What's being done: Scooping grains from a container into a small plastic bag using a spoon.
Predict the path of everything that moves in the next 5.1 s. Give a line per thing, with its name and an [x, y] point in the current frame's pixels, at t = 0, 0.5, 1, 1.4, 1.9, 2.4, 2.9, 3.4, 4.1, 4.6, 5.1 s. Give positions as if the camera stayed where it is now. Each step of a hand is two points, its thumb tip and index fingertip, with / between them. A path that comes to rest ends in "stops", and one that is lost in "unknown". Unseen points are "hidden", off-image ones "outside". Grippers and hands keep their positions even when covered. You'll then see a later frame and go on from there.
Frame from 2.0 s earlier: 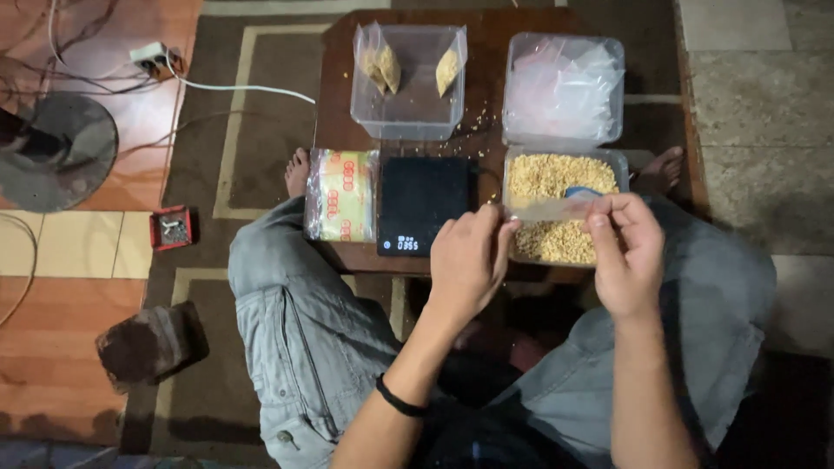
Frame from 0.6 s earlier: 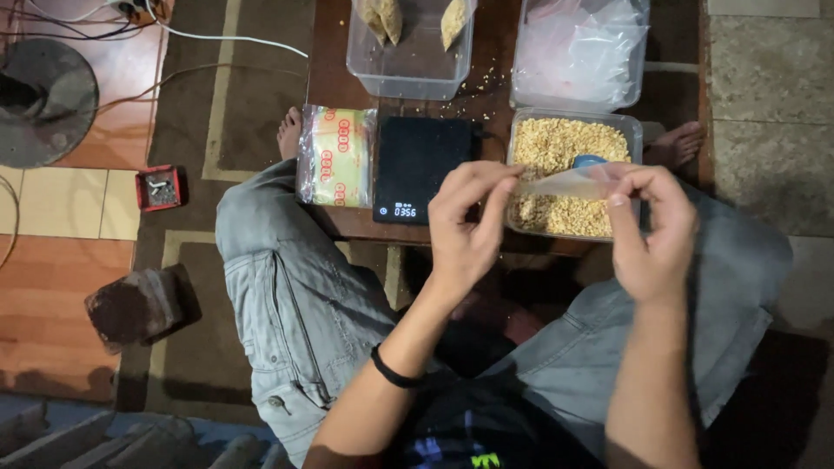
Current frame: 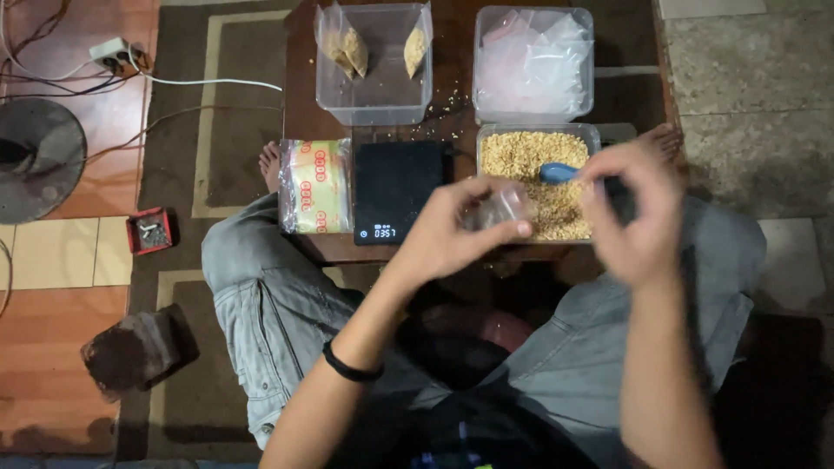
small clear plastic bag: [500, 210] [480, 184] [475, 182] [481, 188] [482, 190] [496, 193] [514, 187] [506, 179] [507, 193] [503, 179] [526, 196]
blue plastic spoon: [573, 173] [575, 169] [539, 146] [587, 158] [536, 178] [568, 166] [588, 159] [551, 181] [552, 172] [565, 179] [578, 170]
left hand: [524, 232]/[518, 198] [504, 207]/[485, 163] [505, 203]/[479, 155] [501, 208]/[482, 164] [504, 210]/[485, 168] [516, 212]/[499, 168] [533, 204]/[515, 162] [523, 199]/[507, 154] [525, 216]/[512, 168] [515, 199]/[503, 159] [555, 215]/[539, 166]
right hand: [586, 192]/[585, 178] [587, 173]/[593, 162] [548, 159]/[541, 146] [606, 148]/[597, 146] [543, 171]/[534, 172] [588, 154]/[577, 155] [610, 146]/[601, 145] [560, 170]/[552, 171] [567, 162]/[555, 163] [576, 166]/[569, 167] [597, 155]/[582, 157]

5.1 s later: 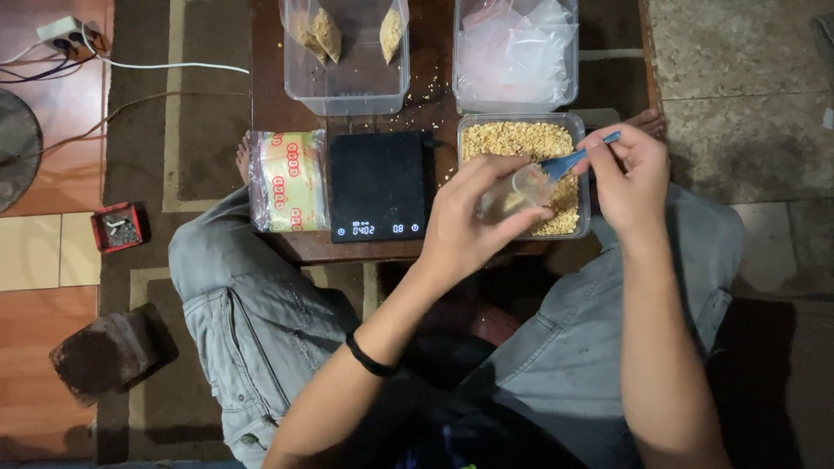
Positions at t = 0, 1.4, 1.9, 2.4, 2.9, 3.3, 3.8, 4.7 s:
small clear plastic bag: [516, 193] [509, 188] [509, 184] stops
blue plastic spoon: [572, 159] [597, 149] [578, 153] [598, 144] [558, 168] [598, 148] [588, 148] [600, 143]
left hand: [547, 214]/[531, 161] [535, 205]/[512, 160] [536, 203]/[510, 159] [535, 202]/[512, 157] [532, 196]/[508, 152] [532, 200]/[505, 158] stops
right hand: [592, 144]/[577, 146] [631, 138]/[624, 141] [602, 145]/[596, 144] [630, 137]/[624, 131] [569, 156]/[559, 158] [625, 135]/[617, 138] [618, 143]/[617, 136] [626, 134]/[619, 134]

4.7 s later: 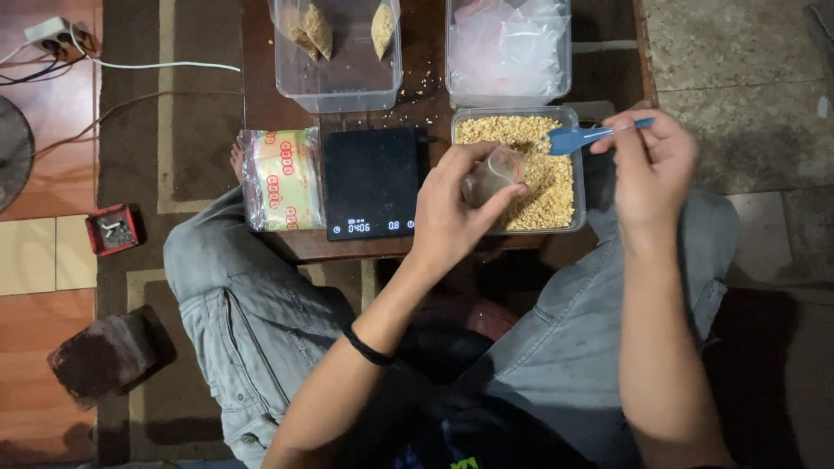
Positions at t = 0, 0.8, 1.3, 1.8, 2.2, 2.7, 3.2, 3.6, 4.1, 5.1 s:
blue plastic spoon: [592, 134] [548, 157] [588, 139] [587, 134] [543, 162] [596, 136] [588, 161] [550, 179] [597, 139] [544, 185]
right hand: [617, 124]/[611, 125] [565, 152]/[555, 146] [614, 129]/[608, 128] [616, 129]/[611, 125] [556, 155]/[549, 153] [624, 126]/[618, 126] [609, 148]/[601, 141] [557, 163]/[548, 168] [627, 126]/[616, 124] [551, 169]/[544, 179]

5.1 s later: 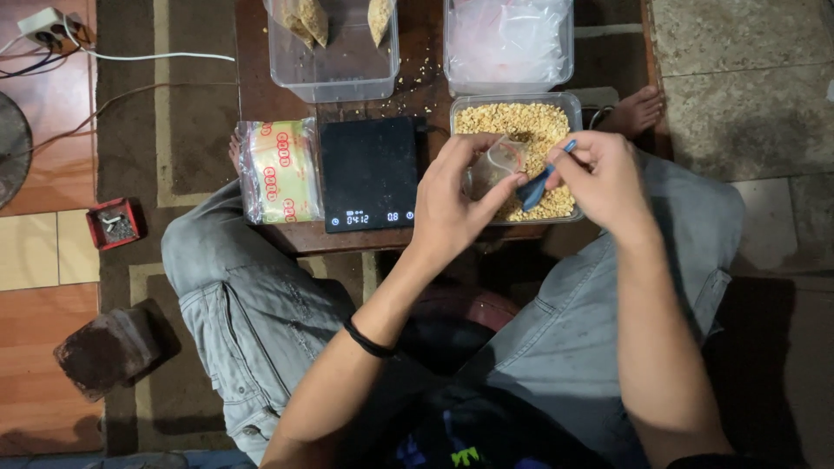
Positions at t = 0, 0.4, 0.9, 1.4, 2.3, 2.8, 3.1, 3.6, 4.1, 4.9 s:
blue plastic spoon: [545, 175] [554, 165] [593, 125] [599, 136] [576, 150] [600, 128] [559, 167] [570, 155] [572, 139] [573, 153]
right hand: [553, 158]/[545, 168] [562, 146]/[553, 154] [624, 113]/[614, 115] [628, 112]/[614, 121] [601, 125]/[584, 132] [630, 113]/[628, 111] [577, 148]/[564, 153] [590, 133]/[575, 140] [593, 132]/[594, 124] [592, 129]/[578, 137]

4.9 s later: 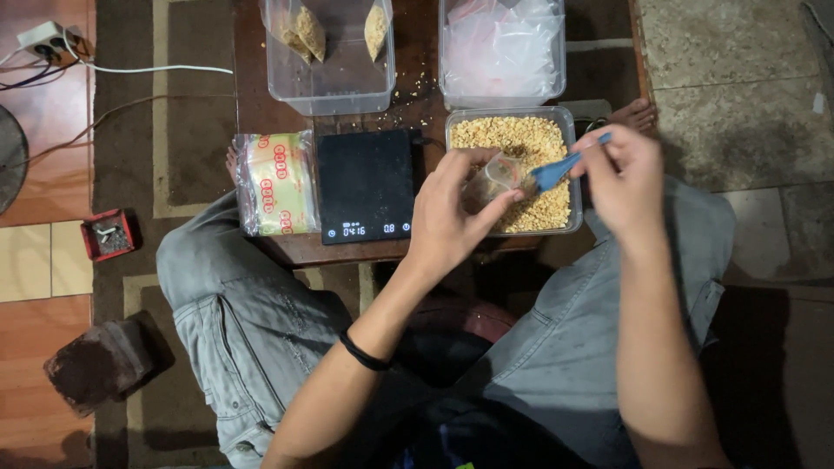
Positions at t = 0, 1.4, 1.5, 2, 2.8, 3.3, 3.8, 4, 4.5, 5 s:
blue plastic spoon: [567, 164] [577, 155] [590, 143] [591, 141] [593, 141] [592, 148] [536, 195] [539, 186] [593, 141] [570, 173]
right hand: [585, 141]/[571, 149] [603, 130]/[585, 136] [624, 120]/[603, 124] [617, 127]/[612, 128] [621, 125]/[611, 127] [622, 133]/[615, 132] [546, 174]/[536, 183] [546, 166]/[538, 174] [622, 128]/[613, 128] [591, 148]/[579, 156]

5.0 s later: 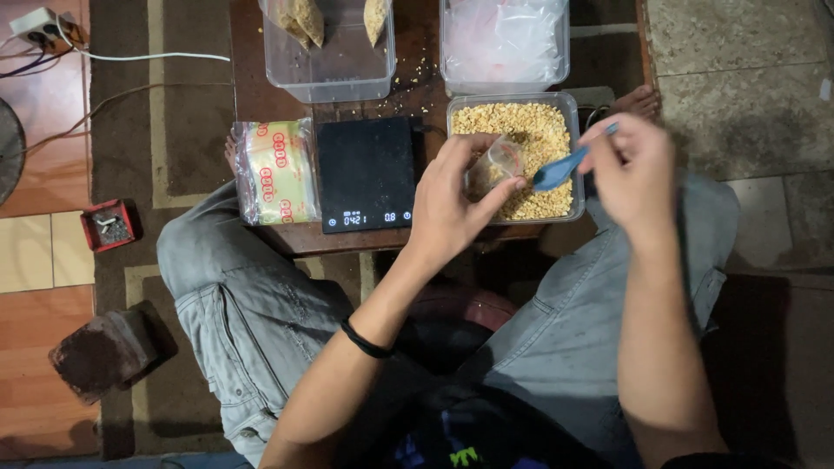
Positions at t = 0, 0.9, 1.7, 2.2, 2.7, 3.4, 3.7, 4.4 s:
blue plastic spoon: [572, 160] [556, 158] [572, 163] [531, 180] [578, 144] [612, 125] [584, 141] [599, 128]
right hand: [594, 135]/[582, 144] [573, 132]/[561, 140] [594, 143]/[580, 142] [542, 159]/[533, 176] [615, 115]/[595, 122] [641, 111]/[632, 112] [604, 124]/[595, 125] [634, 107]/[617, 116]

